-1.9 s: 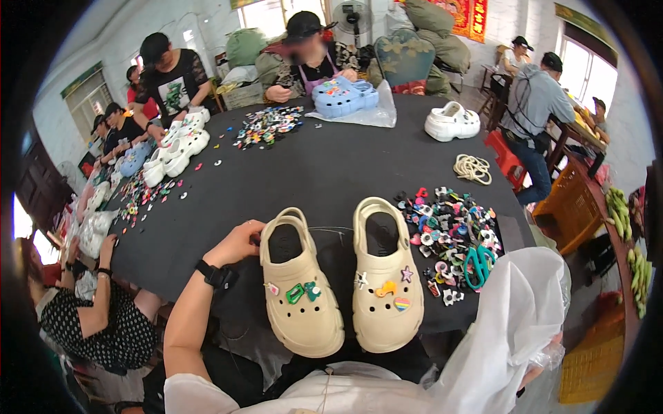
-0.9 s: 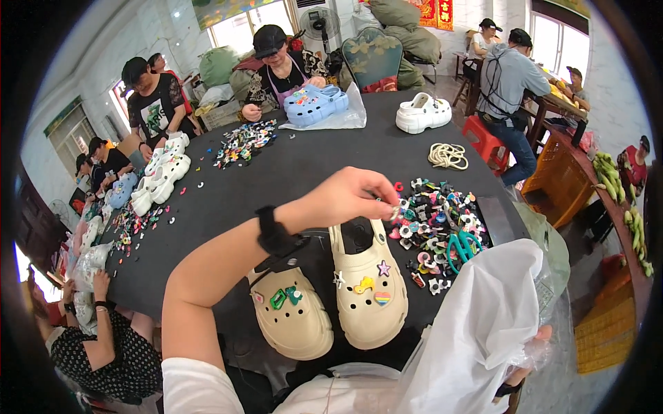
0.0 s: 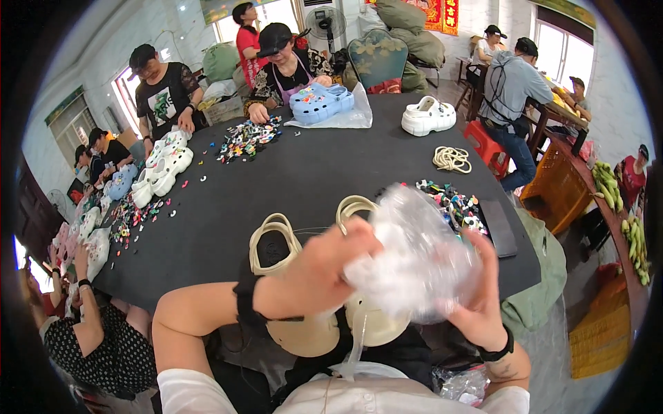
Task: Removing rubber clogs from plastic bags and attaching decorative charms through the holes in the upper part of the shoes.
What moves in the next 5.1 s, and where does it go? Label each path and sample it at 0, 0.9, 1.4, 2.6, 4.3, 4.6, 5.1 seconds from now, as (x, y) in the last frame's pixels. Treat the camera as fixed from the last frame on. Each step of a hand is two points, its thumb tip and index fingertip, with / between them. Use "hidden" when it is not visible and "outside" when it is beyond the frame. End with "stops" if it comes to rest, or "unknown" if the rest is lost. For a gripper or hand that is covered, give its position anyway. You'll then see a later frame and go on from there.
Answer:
beige clog with green charms: (294, 321) (294, 321) (294, 321) (294, 321) (305, 281) (302, 283) (287, 275)
beige clog with star and heart charms: (371, 305) (371, 305) (375, 280) (367, 276) (376, 274) (371, 277) (353, 266)
translucent plastic bag: (411, 257) (357, 213) (363, 228) (345, 230) (313, 210) (330, 210) (351, 213)
left hand: (366, 275)/(381, 255) (352, 315)/(352, 253) (369, 293)/(361, 229) (365, 284)/(360, 246) (327, 271)/(311, 243) (331, 285)/(326, 251) (359, 283)/(348, 261)
right hand: (433, 308)/(461, 232) (390, 239)/(370, 224) (379, 247)/(370, 236) (363, 298)/(354, 224) (361, 300)/(355, 256) (352, 299)/(359, 273) (410, 296)/(424, 272)

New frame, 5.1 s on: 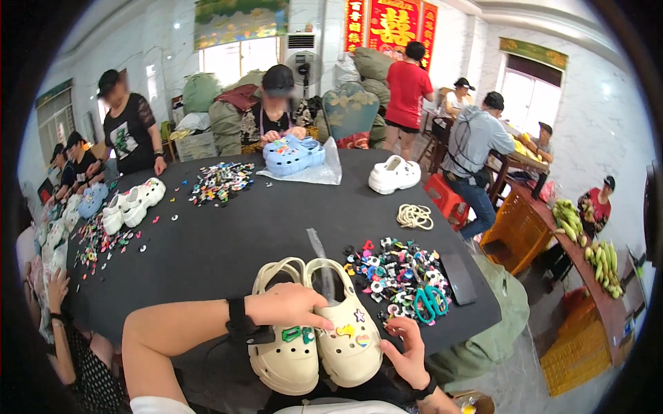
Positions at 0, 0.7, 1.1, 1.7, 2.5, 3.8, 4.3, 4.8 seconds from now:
beige clog with green charms: (283, 331) (100, 282) (84, 272) (89, 275) (107, 286) stops
beige clog with star and heart charms: (344, 325) (130, 269) (108, 282) (127, 276) stops
left hand: (333, 334)/(320, 313) (110, 278)/(107, 268) (93, 281)/(90, 258) (260, 344)/(259, 324) (268, 343)/(260, 329) (265, 345)/(259, 333) (263, 346)/(256, 337) (264, 346)/(257, 338)
right hand: (379, 343)/(391, 322) (387, 340)/(389, 336) (377, 343)/(380, 339) (400, 372)/(398, 368) (511, 309)/(508, 307) (491, 313)/(492, 308) (477, 301)/(487, 289) (493, 296)/(496, 298)

